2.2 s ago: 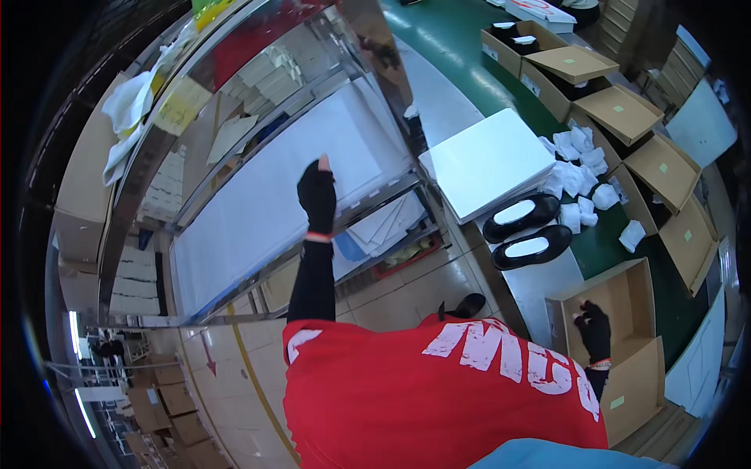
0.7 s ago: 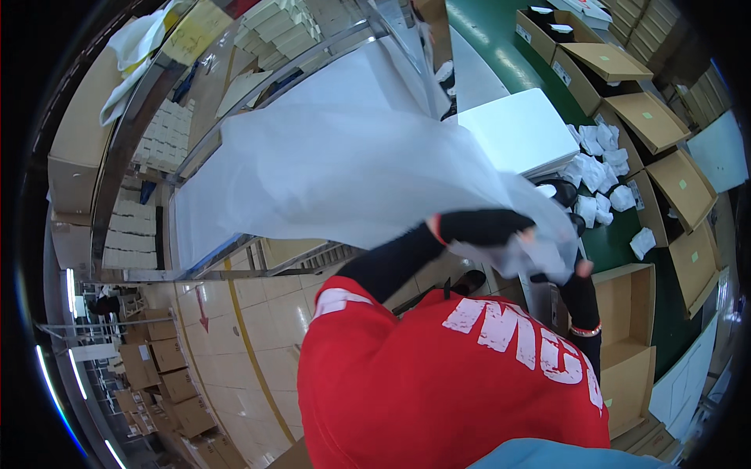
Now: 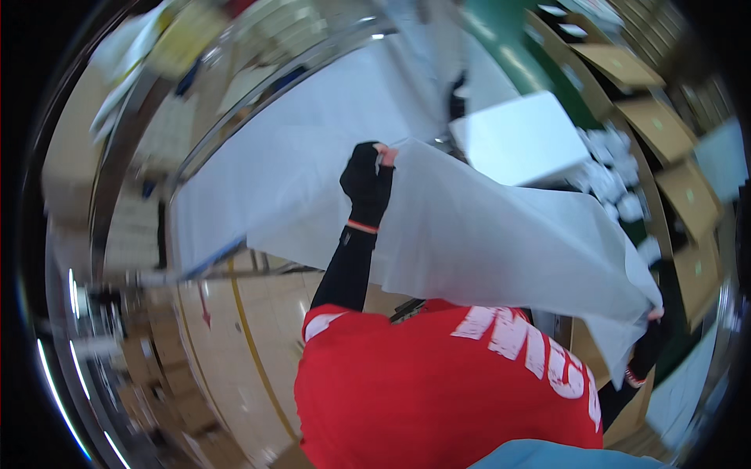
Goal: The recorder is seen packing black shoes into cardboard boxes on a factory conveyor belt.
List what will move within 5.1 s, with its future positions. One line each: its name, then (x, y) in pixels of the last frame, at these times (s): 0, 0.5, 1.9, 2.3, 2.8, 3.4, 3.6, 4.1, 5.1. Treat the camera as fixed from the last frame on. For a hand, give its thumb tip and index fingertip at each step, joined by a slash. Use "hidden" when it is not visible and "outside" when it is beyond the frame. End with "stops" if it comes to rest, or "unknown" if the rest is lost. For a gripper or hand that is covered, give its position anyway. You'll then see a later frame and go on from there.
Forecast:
translucent white tissue sheet: (493, 234) (609, 327) (610, 338) (606, 304) (603, 252) (611, 324) (603, 345) (612, 327) (585, 367)
black ankle boot: (551, 195) (551, 195) (551, 195) (551, 195) (551, 195) (551, 195) (544, 186) (565, 188) (603, 337)
left hand: (393, 149)/(383, 153) (605, 264)/(625, 244) (579, 289)/(597, 273) (566, 298)/(578, 285) (570, 299)/(581, 269) (502, 216)/(499, 189) (493, 191)/(487, 164) (553, 163)/(544, 149) (569, 298)/(584, 285)
right hand: (654, 310)/(655, 298) outside (626, 290)/(639, 286) (643, 264)/(645, 257) (615, 272)/(628, 260) (579, 343)/(618, 334) (582, 370)/(611, 379) (605, 349)/(632, 344) (607, 344)/(606, 336)

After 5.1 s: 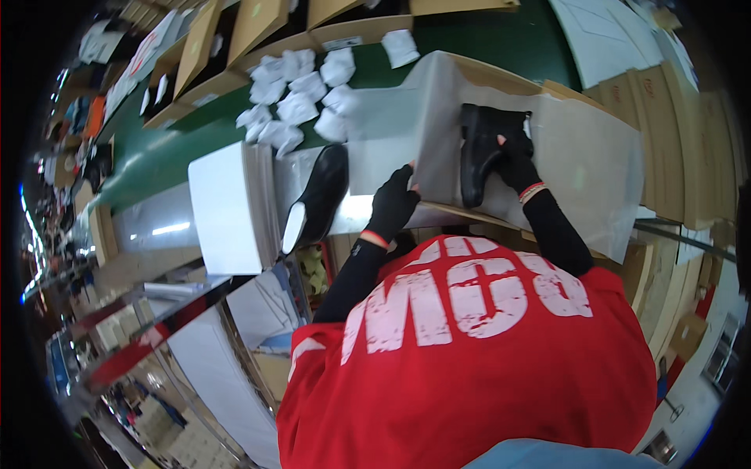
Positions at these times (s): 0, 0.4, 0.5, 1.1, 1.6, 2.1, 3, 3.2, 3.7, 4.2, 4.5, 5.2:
translucent white tissue sheet: (516, 176) (513, 148) (507, 146) (500, 168) (500, 168) (500, 168) (500, 168) (495, 170) (478, 127) (562, 156) stops
black ankle boot: (487, 147) (456, 126) (452, 129) (453, 127) (449, 129) (447, 131) (444, 131) (444, 131) hidden hidden hidden hidden
crumpled white paper wad: (332, 127) (332, 127) (332, 127) (334, 119) (448, 202) (441, 204) (428, 207) (428, 207) hidden hidden hidden hidden
white card sheet: (223, 209) (223, 209) (223, 209) (223, 209) (223, 209) (223, 209) (223, 209) (223, 209) (223, 209) (222, 214) (223, 213) (196, 164)
left hand: (418, 188)/(410, 163) (417, 203)/(414, 176) (416, 207)/(412, 179) (338, 134)/(321, 105) (436, 206)/(447, 188) (430, 197)/(432, 188) (393, 135)/(380, 112) (366, 160)/(352, 144) (490, 203)/(502, 178) (209, 184)/(188, 190) (201, 203)/(185, 214) (177, 179)/(176, 176)
right hand: (502, 135)/(494, 131) (470, 121)/(455, 120) (466, 126)/(450, 126) (476, 202)/(474, 192) (480, 131)/(489, 114) (477, 129)/(484, 106) (519, 104)/(530, 79) (558, 114)/(584, 97) (485, 140)/(495, 110) (489, 165)/(507, 113) (439, 184)/(440, 138) (483, 176)/(494, 136)

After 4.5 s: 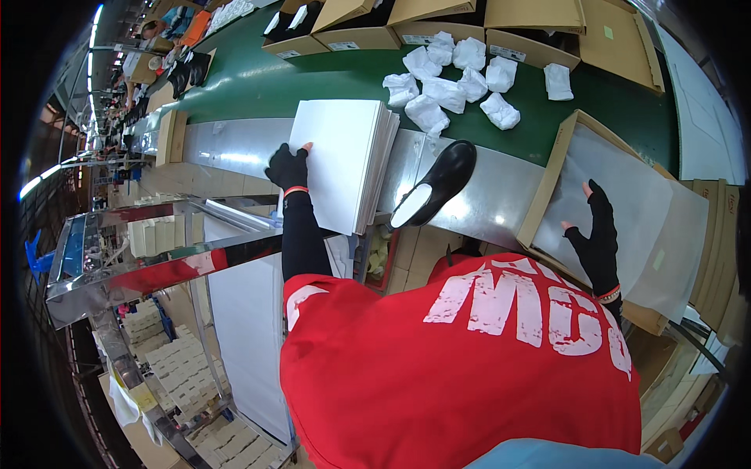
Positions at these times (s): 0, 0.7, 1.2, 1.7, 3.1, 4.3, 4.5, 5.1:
translucent white tissue sheet: (622, 217) (622, 217) (622, 217) (622, 217) (622, 217) (622, 217) (665, 248) (616, 211)
crumpled white paper wad: (500, 111) (500, 111) (500, 111) (500, 111) (509, 116) (609, 189) (615, 170) hidden
white card sheet: (332, 164) (346, 104) (586, 193) (589, 160) stops
left hand: (308, 145)/(285, 149) (310, 109)/(305, 105) (573, 164)/(575, 136) (549, 188)/(557, 144) (528, 128)/(520, 104) (599, 191)/(617, 178) (605, 176)/(616, 162) (609, 143)/(596, 124)
right hand: (571, 224)/(589, 185) (602, 231)/(623, 201) (634, 252)/(655, 235) (642, 266)/(664, 254) (669, 301)/(678, 302) (660, 259)/(689, 260) (650, 282)/(668, 281) (607, 251)/(604, 217)

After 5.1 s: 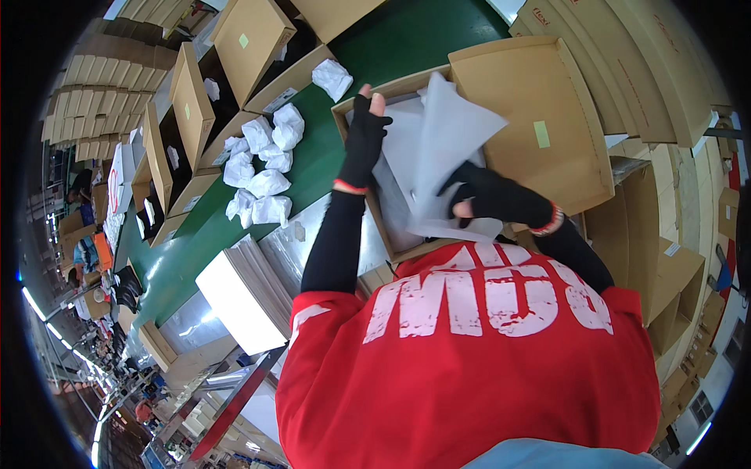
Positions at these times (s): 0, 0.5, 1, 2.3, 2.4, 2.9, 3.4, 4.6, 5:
translucent white tissue sheet: (446, 152) (406, 187) (406, 168) hidden hidden hidden hidden hidden hidden
brown cardboard shoe box: (481, 141) (481, 141) (481, 141) (426, 158) (421, 168) (422, 166) (463, 102) hidden hidden
left hand: (387, 101)/(374, 87) (374, 223)/(365, 190) (402, 250)/(403, 243) (377, 220)/(369, 190) (354, 212)/(368, 193) (312, 172)/(356, 166) (286, 190)/(335, 141) (415, 145)/(395, 104) (313, 135)/(311, 130)
right hand: (454, 209)/(439, 170) (426, 233)/(429, 205) (354, 169)/(347, 138) (495, 196)/(493, 181) (478, 211)/(482, 189) (491, 213)/(500, 186) (615, 230)/(574, 169) unknown

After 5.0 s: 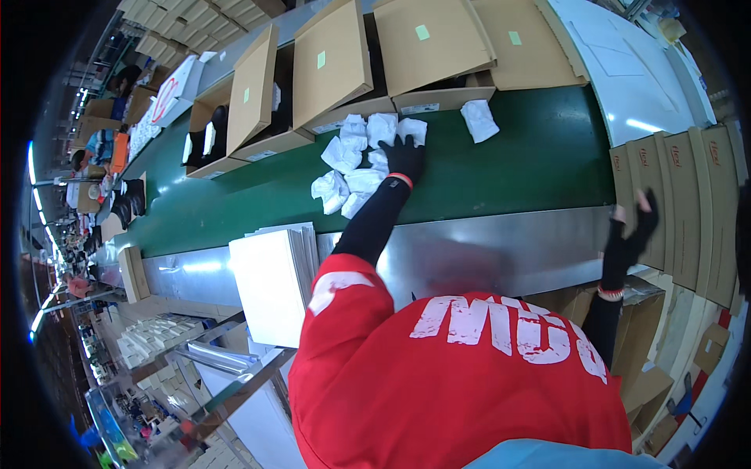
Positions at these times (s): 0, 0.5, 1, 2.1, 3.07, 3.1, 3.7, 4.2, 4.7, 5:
crumpled white paper wad: (479, 120) (474, 124) (358, 161) (358, 161) hidden hidden hidden hidden hidden hidden
pile of white paper wads: (364, 162) (308, 170) (304, 174) (316, 176) stops
brown cardboard shoe box: (493, 68) (493, 68) (493, 68) (530, 118) (561, 219) (557, 216) (539, 226) (523, 306) (487, 311) (487, 311)
black ankle boot: hidden hidden hidden (472, 124) (472, 199) (470, 202) (333, 279) (326, 291) stops
black ankle boot: hidden hidden hidden (509, 130) (510, 219) (510, 217) (378, 270) (318, 316) stops
left hand: (418, 157)/(415, 151) (363, 189)/(364, 175) (320, 189)/(321, 176) (370, 195)/(367, 177) (499, 240)/(488, 210) (495, 241)/(483, 210) (371, 300)/(344, 285) (256, 388)/(265, 381) (239, 402)/(238, 403) (258, 397)/(264, 394)
right hand: (623, 206)/(641, 191) (481, 148)/(477, 127) (417, 148)/(404, 131) (534, 176)/(526, 162) (503, 281)/(493, 271) (502, 280)/(491, 268) (503, 290)/(495, 272) (432, 316)/(416, 300) (403, 328)/(387, 315) (383, 337)/(377, 328)

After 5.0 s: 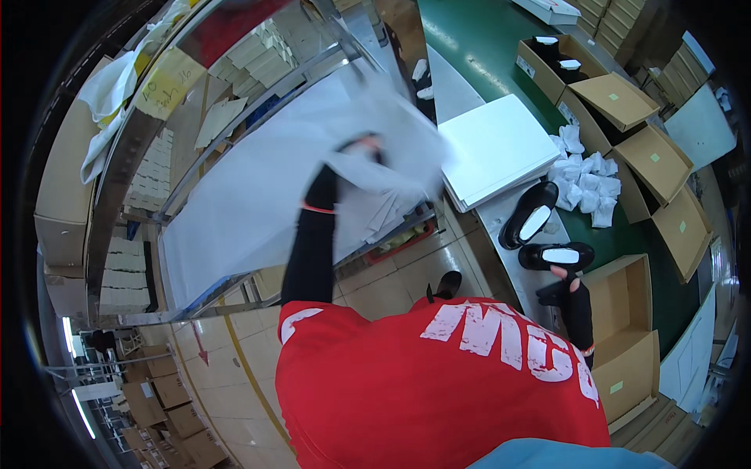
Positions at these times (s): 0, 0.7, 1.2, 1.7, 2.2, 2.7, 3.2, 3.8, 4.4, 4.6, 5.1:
black ankle boot: (529, 215) (529, 215) (529, 215) (529, 215) (529, 215) (529, 215) (529, 215) (511, 149) (567, 295) (559, 308) (567, 281)
translucent white tissue sheet: (317, 176) (474, 241) (584, 289) (583, 293) (584, 298) (575, 302) (567, 298) (594, 282) (603, 330) (593, 338) (591, 319)
left hand: (373, 152)/(379, 159) (349, 204)/(339, 191) (493, 170)/(487, 170) (579, 211)/(593, 183) (561, 243)/(574, 216) (545, 259)/(562, 238) (461, 177)/(475, 158) (490, 113)/(486, 115) (541, 260)/(557, 243) (534, 265)/(558, 256) (532, 269)/(553, 262)
right hand: (574, 279)/(554, 270) (611, 283)/(620, 264) (656, 394)/(666, 381) (595, 453)/(620, 446) (591, 373)/(612, 375) (556, 302)/(588, 280) (537, 332)/(564, 298) (554, 278)/(582, 253) (587, 306)/(580, 299) (582, 316)/(578, 308) (588, 294)/(581, 280)

